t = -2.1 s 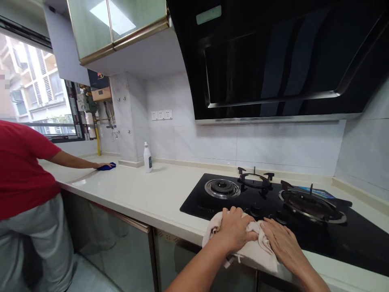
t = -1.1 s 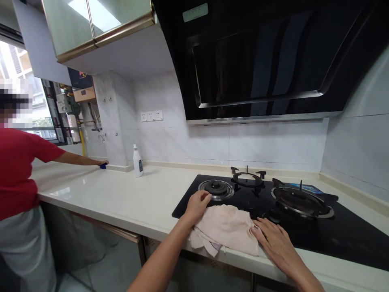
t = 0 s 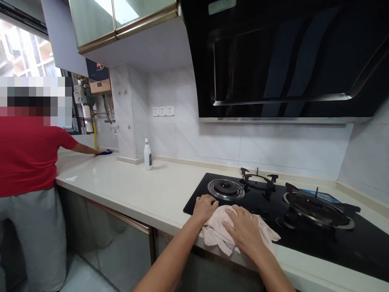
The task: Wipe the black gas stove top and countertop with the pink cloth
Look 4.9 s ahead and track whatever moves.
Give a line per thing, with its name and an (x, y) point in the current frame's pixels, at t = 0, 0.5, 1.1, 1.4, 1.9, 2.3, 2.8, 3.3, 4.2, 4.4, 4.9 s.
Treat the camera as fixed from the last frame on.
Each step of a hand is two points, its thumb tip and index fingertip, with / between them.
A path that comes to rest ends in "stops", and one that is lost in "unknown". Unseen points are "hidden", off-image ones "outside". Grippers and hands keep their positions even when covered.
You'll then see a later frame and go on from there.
pink cloth: (237, 230) (261, 247) (300, 256) (256, 246) (237, 249) (236, 248) (288, 270) (328, 283) (254, 258) (256, 258) (275, 269)
right hand: (229, 221)/(228, 211) (253, 239)/(255, 233) (281, 242)/(280, 227) (245, 239)/(243, 232) (214, 254)/(217, 237) (213, 258)/(217, 230) (278, 273)/(267, 245) (319, 290)/(318, 266) (240, 259)/(243, 240) (241, 258)/(243, 241) (266, 275)/(257, 250)

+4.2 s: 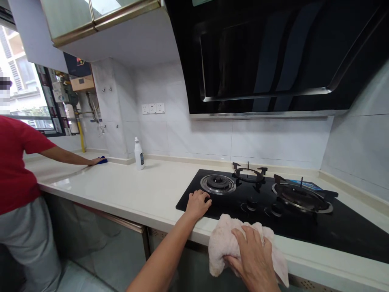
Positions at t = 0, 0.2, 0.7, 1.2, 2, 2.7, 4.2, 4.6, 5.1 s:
pink cloth: (244, 247) (245, 247) (263, 256) (287, 258) (243, 225) (254, 229) (187, 192) (181, 185) (167, 190)
left hand: (210, 200)/(210, 199) (210, 200)/(210, 199) (210, 201)/(210, 200) (210, 201)/(210, 200) (210, 201)/(210, 200) (211, 201)/(210, 200) (162, 199)/(162, 198) (160, 197)/(160, 193) (154, 195)/(153, 187)
right hand: (231, 250)/(233, 232) (232, 249)/(233, 232) (256, 262)/(246, 239) (294, 254)/(287, 240) (226, 226)/(227, 211) (239, 231)/(240, 219) (174, 192)/(178, 187) (170, 184)/(174, 179) (150, 195)/(154, 187)

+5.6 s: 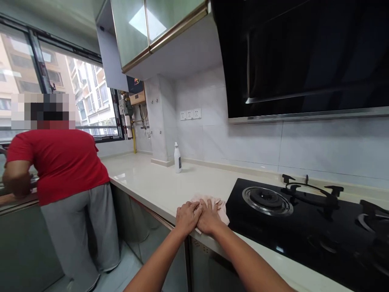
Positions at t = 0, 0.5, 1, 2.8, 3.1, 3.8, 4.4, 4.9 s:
pink cloth: (208, 212) (228, 225) (317, 273) hidden (277, 261) (279, 263) (285, 270) (303, 279)
left hand: (200, 207)/(200, 204) (216, 219)/(214, 213) (328, 288)/(304, 249) unknown
right hand: (194, 218)/(194, 204) (212, 238)/(206, 213) (303, 290)/(285, 246) unknown

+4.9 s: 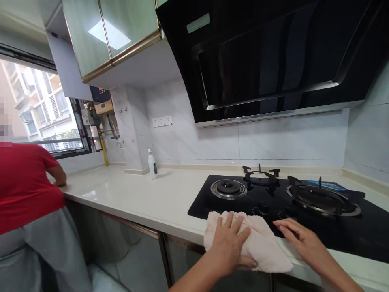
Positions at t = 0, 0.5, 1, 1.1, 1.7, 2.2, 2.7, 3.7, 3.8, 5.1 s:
pink cloth: (245, 241) (279, 253) (218, 234) (205, 232) (191, 228) (245, 246) (211, 237) (156, 222) (155, 220) (227, 231)
left hand: (259, 270)/(251, 229) (298, 284)/(283, 247) (228, 250)/(216, 225) (213, 243)/(203, 222) (196, 228)/(196, 222) (261, 265)/(248, 244) (217, 243)/(212, 230) (159, 213)/(160, 209) (160, 213)/(161, 209) (251, 234)/(242, 216)
right hand: (278, 227)/(271, 225) (296, 226)/(290, 227) (289, 230)/(285, 231) (289, 230)/(285, 232) (292, 229)/(287, 230) (292, 228)/(287, 232) (290, 230)/(286, 233) stops

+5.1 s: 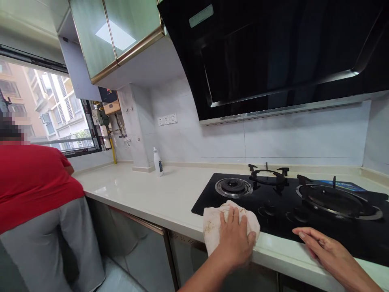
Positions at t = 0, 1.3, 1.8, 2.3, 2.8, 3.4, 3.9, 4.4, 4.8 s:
pink cloth: (231, 230) (256, 244) (254, 241) (248, 237) (244, 227) (269, 235) (277, 238) (285, 241) (278, 239)
left hand: (256, 234)/(247, 216) (228, 241)/(231, 229) (229, 240)/(230, 229) (227, 245)/(220, 223) (229, 245)/(226, 230) stops
right hand: (298, 232)/(293, 233) (284, 244)/(283, 241) (239, 237)/(239, 227) (236, 220)/(236, 211) (224, 216)/(228, 205) (255, 233)/(252, 224) unknown

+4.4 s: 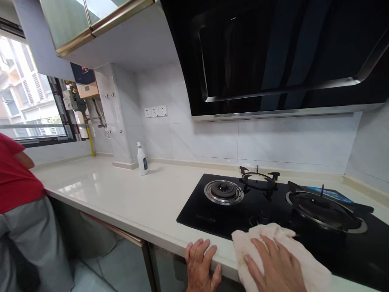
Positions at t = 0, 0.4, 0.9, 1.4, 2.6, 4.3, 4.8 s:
pink cloth: (277, 260) (269, 256) hidden hidden (238, 212) (198, 202) (184, 212)
right hand: (249, 259)/(251, 242) (249, 270)/(247, 249) unknown

